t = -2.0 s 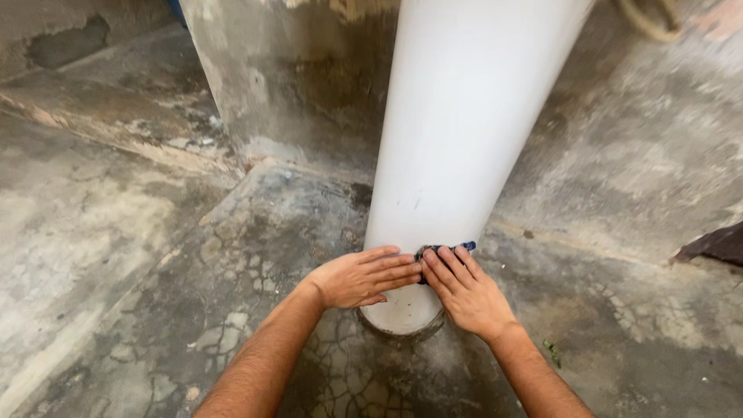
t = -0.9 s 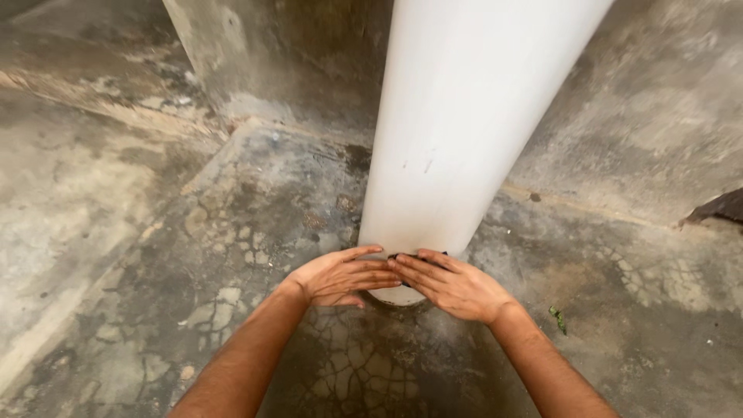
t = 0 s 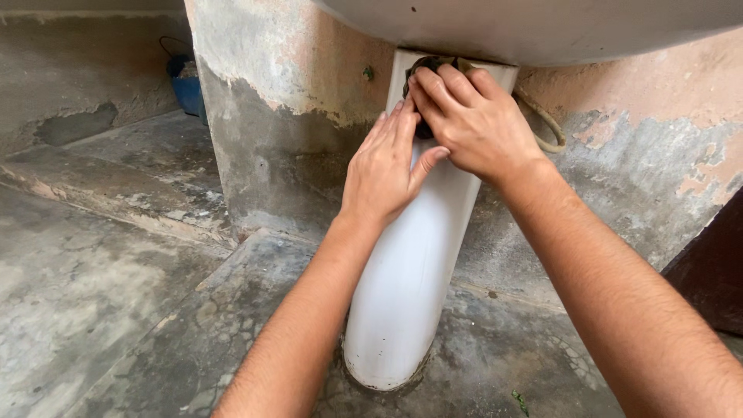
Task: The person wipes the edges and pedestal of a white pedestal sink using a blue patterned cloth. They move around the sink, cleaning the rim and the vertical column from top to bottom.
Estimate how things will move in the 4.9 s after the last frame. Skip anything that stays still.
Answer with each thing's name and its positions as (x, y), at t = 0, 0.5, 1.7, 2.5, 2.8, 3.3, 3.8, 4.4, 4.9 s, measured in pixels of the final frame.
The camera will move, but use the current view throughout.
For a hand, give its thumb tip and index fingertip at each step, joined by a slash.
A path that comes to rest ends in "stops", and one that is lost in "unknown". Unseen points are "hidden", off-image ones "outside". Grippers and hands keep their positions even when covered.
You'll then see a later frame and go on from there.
blue patterned cloth: (430, 84) (417, 69) (435, 51) outside outside (527, 80) (497, 35) outside (397, 87)
left hand: (441, 154)/(409, 108) (429, 98)/(417, 94) (426, 96)/(409, 37) (487, 18)/outside (544, 9)/outside (472, 78)/(518, 58) (453, 31)/outside outside (393, 88)/(375, 42)
right hand: (435, 122)/(420, 83) (432, 86)/(440, 85) (460, 97)/(431, 65) (579, 25)/outside (626, 55)/(589, 4) (531, 116)/(506, 79) (518, 66)/(482, 20) outside (412, 83)/(388, 50)

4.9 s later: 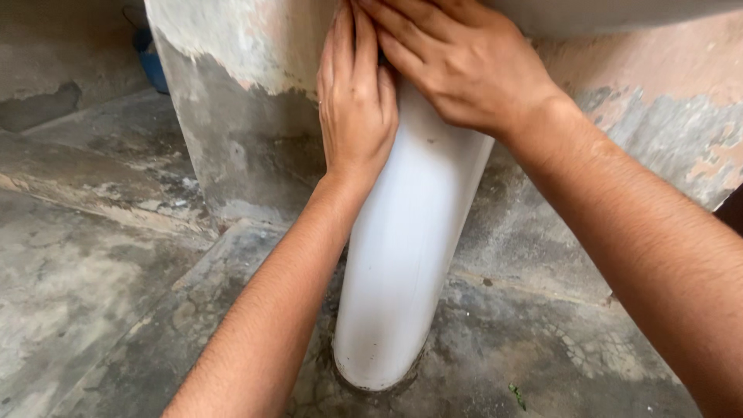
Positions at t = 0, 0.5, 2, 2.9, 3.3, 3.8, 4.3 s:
blue patterned cloth: (382, 57) hidden (348, 306) (438, 88) (419, 152) (365, 279) (368, 362)
left hand: (378, 59)/(355, 1) (336, 120)/(331, 98) (340, 315)/(347, 309) (425, 107)/(426, 43) (426, 214)/(400, 154) (381, 333)/(352, 284) (386, 416)/(362, 366)

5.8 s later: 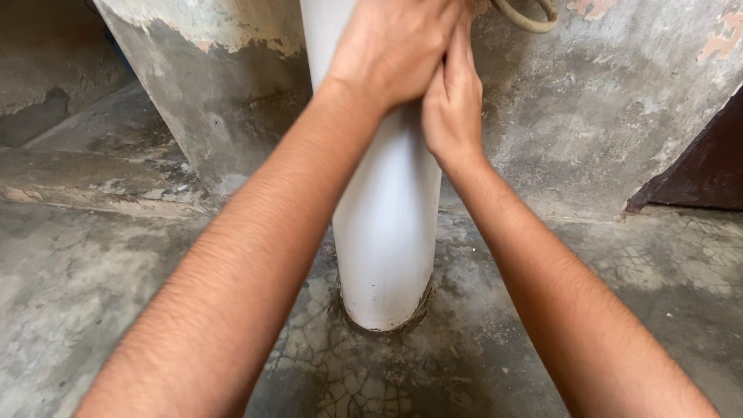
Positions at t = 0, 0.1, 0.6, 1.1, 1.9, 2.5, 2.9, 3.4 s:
blue patterned cloth: hidden (474, 28) (451, 178) (441, 248) (441, 157) outside outside hidden
left hand: (442, 32)/outside (451, 75)/(469, 15) (417, 253)/(441, 208) (413, 304)/(441, 265) (420, 210)/(438, 173) outside outside outside
right hand: (440, 46)/outside (439, 86)/(460, 45) (423, 230)/(441, 217) (419, 293)/(440, 273) (424, 200)/(433, 173) outside outside unknown

